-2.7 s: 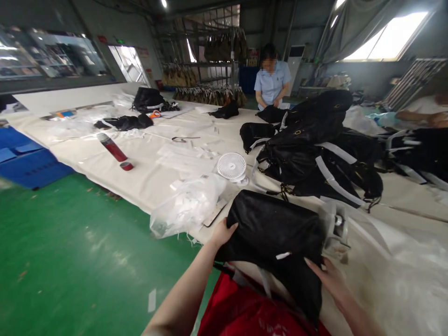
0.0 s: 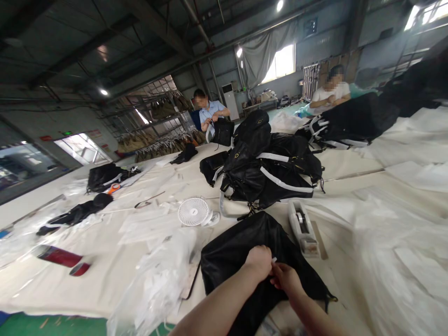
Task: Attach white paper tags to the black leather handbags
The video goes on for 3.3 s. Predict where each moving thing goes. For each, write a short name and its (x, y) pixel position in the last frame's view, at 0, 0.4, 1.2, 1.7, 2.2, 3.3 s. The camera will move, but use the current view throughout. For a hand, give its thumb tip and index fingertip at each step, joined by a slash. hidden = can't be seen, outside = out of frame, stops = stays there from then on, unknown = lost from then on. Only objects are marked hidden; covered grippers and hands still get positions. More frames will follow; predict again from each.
left hand: (271, 265)/(268, 256) (269, 267)/(269, 261) (264, 285)/(250, 251) (260, 281)/(249, 252) (252, 274)/(248, 251) (261, 280)/(250, 252)
right hand: (271, 261)/(270, 268) (271, 260)/(270, 269) (271, 270)/(270, 264) (264, 271)/(264, 273) (269, 271)/(268, 275) (276, 281)/(271, 272)

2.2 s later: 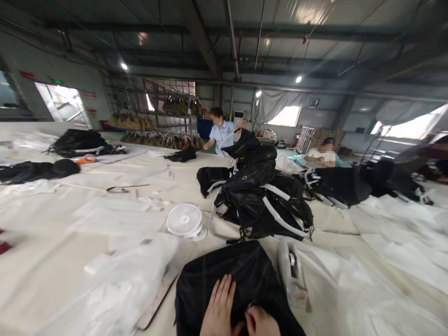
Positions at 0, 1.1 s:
black leather handbag: (231, 285) (239, 296)
left hand: (232, 312)/(236, 282) (243, 323)/(238, 284)
right hand: (251, 313)/(248, 318) (257, 328)/(253, 315)

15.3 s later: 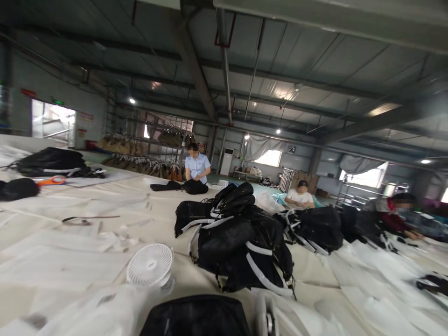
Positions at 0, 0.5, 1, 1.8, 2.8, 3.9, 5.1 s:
black leather handbag: (199, 319) outside outside outside outside outside outside

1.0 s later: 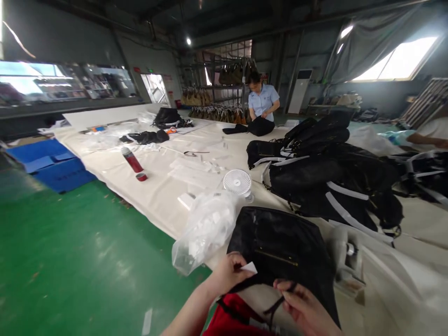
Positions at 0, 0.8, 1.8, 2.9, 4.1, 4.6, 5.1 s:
black leather handbag: (280, 254) (279, 253) (283, 252) (281, 252) (290, 257) (290, 254) (290, 252)
white paper strip: (248, 269) (259, 290) (244, 297) (246, 295) (260, 285) (270, 278) (278, 272)
left hand: (252, 275)/(245, 275) (263, 292)/(260, 294) (264, 288)/(255, 298) (267, 289)/(259, 295) (278, 271)/(263, 278) unknown
right hand: (284, 293)/(282, 288) (286, 269)/(283, 267) (288, 273)/(287, 271) (290, 274)/(289, 276) (295, 270)/(293, 271) unknown

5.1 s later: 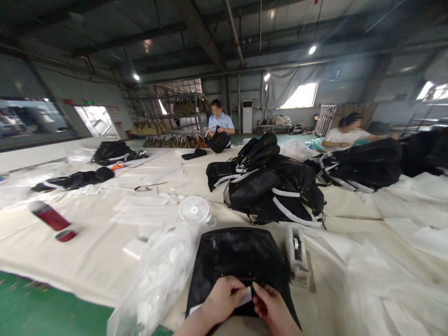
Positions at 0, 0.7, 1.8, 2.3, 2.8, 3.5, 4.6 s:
white paper strip: (239, 298) (230, 329) (242, 327) (237, 323) (239, 310) (252, 287) (220, 315)
left hand: (246, 291)/(244, 305) (247, 294)/(245, 305) (255, 291)/(255, 301) (250, 285)/(250, 296) (248, 284)/(249, 295) (255, 281)/(253, 288) (246, 292)/(249, 291)
right hand: (255, 283)/(254, 297) (260, 287)/(258, 279) (260, 285)/(257, 283) (259, 288)/(254, 286) (257, 289)/(252, 288) (261, 287)/(257, 286) (252, 287)/(250, 293)

